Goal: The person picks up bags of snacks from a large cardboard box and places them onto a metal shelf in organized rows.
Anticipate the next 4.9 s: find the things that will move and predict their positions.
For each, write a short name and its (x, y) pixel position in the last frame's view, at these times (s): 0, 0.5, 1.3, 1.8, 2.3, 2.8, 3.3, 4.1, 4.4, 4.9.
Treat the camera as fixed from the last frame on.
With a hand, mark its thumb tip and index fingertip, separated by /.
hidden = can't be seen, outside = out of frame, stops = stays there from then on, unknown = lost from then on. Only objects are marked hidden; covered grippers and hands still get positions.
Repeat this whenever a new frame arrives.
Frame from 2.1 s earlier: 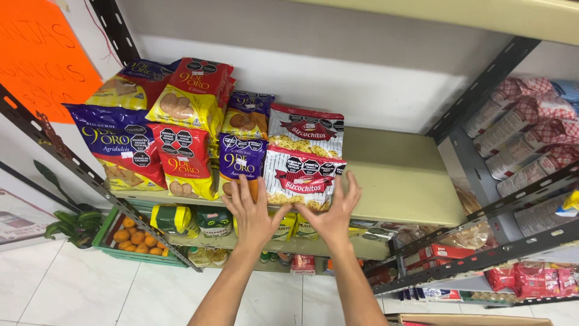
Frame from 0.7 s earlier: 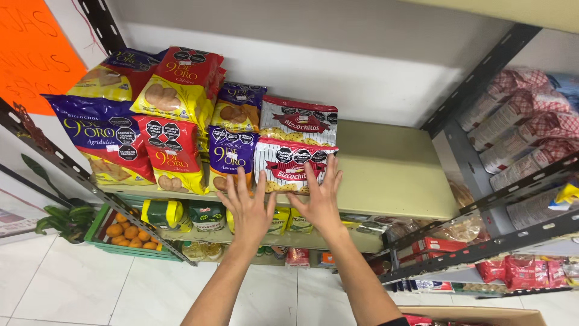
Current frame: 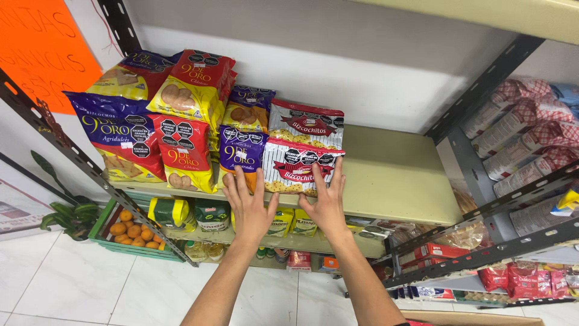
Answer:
left hand: (276, 195)/(261, 170) (277, 194)/(263, 167) (218, 181)/(198, 162) (218, 156)/(187, 130) (219, 156)/(188, 128) (218, 176)/(185, 145) (239, 263)/(225, 228) outside outside outside
right hand: (304, 195)/(314, 163) (303, 193)/(311, 159) (298, 195)/(310, 163) (294, 199)/(312, 162) (293, 199)/(311, 163) (291, 201)/(315, 166) (289, 279)/(316, 246) outside outside outside

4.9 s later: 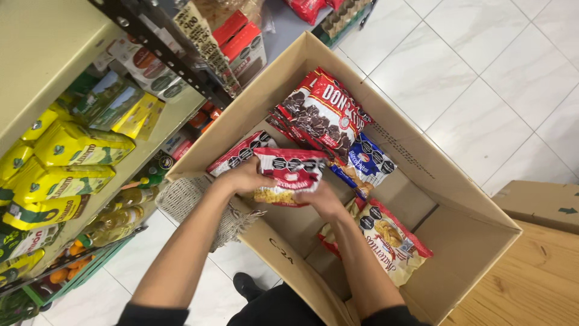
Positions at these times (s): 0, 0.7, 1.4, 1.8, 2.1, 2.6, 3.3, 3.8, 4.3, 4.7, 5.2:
red and white Bizcochitos bag: (289, 177) (329, 196) (314, 225) (269, 274) (212, 322) outside (19, 84) outside outside outside outside
left hand: (280, 189)/(261, 171) (302, 186)/(302, 183) (277, 227)/(289, 222) (206, 296)/(229, 270) outside outside outside outside (1, 112)/outside (192, 235)/(179, 211) (251, 283)/(262, 271)
right hand: (291, 201)/(295, 184) (352, 193)/(337, 193) (354, 211)/(336, 206) (294, 256)/(290, 234) (235, 310)/(234, 292) outside outside/(4, 43) outside outside (145, 278)/(149, 259) (284, 293)/(282, 285)

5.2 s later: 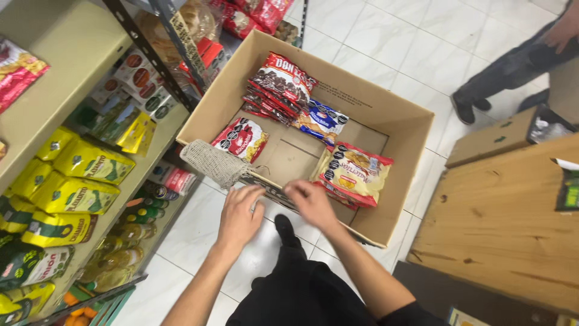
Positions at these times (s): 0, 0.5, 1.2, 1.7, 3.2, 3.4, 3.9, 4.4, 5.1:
red and white Bizcochitos bag: (241, 140) (243, 146) (264, 136) (285, 117) outside outside outside outside hidden
left hand: (261, 202)/(267, 191) (239, 153)/(234, 155) (258, 147)/(249, 145) (277, 116)/(272, 125) outside outside outside outside (252, 231)/(248, 222)
right hand: (287, 189)/(284, 188) (257, 140)/(261, 126) (274, 142)/(270, 133) (304, 109)/(305, 120) outside outside outside outside (310, 198)/(310, 204)

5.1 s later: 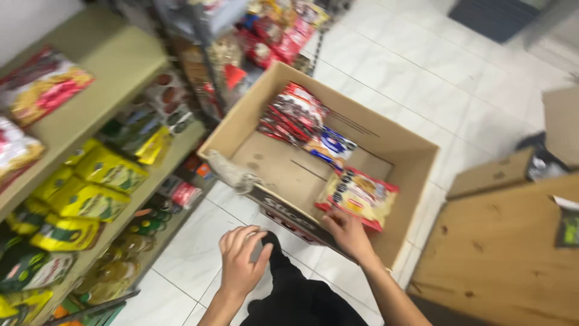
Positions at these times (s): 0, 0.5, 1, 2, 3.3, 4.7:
left hand: (271, 245)/(267, 236) (353, 202)/(338, 194) (355, 200)/(336, 188) (353, 203)/(348, 195) (352, 190)/(339, 182) (323, 148)/(303, 155)
right hand: (324, 217)/(324, 223) (357, 220)/(363, 206) (358, 215)/(359, 204) (362, 205)/(367, 200) (385, 187)/(390, 179) (336, 158)/(342, 156)

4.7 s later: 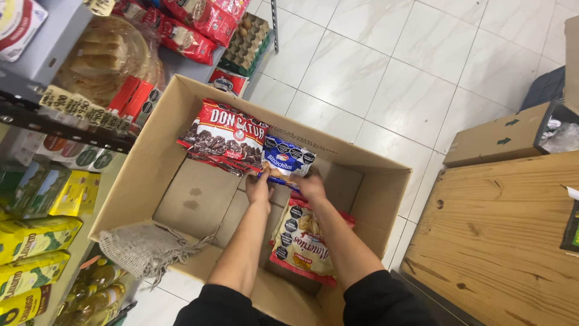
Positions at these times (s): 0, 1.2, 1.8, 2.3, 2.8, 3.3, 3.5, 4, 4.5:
blue Bizcochitos bag: (286, 163) (306, 206) (171, 317) outside outside (19, 247) (21, 254) outside outside
left hand: (270, 167)/(252, 172) (276, 194)/(280, 190) outside/(130, 315) outside outside outside/(1, 251) outside/(6, 259) outside outside
right hand: (286, 177)/(298, 168) (332, 180)/(323, 196) (191, 260)/(196, 270) (19, 284)/(44, 288) outside (18, 189)/(39, 203) (15, 197)/(39, 207) outside outside

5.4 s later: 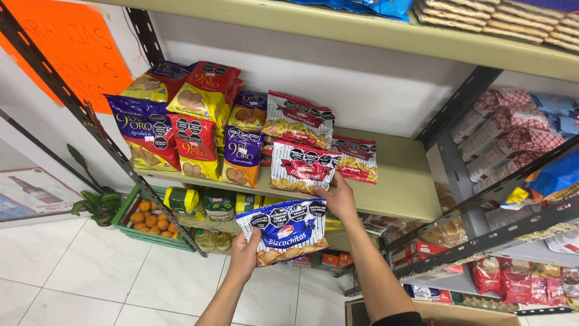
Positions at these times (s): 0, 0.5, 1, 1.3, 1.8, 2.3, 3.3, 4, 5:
red and white Bizcochitos bag: (304, 168) (292, 164) (286, 165) stops
blue Bizcochitos bag: (284, 232) (286, 233) (308, 232) (362, 261) outside outside outside stops
left hand: (258, 229)/(264, 226) (259, 229)/(266, 227) (281, 226)/(287, 226) (343, 254)/(342, 244) outside/(427, 325) outside outside outside outside
right hand: (315, 187)/(338, 170) (301, 183)/(312, 172) (359, 232)/(348, 226) (370, 278)/(372, 269) outside outside outside outside outside

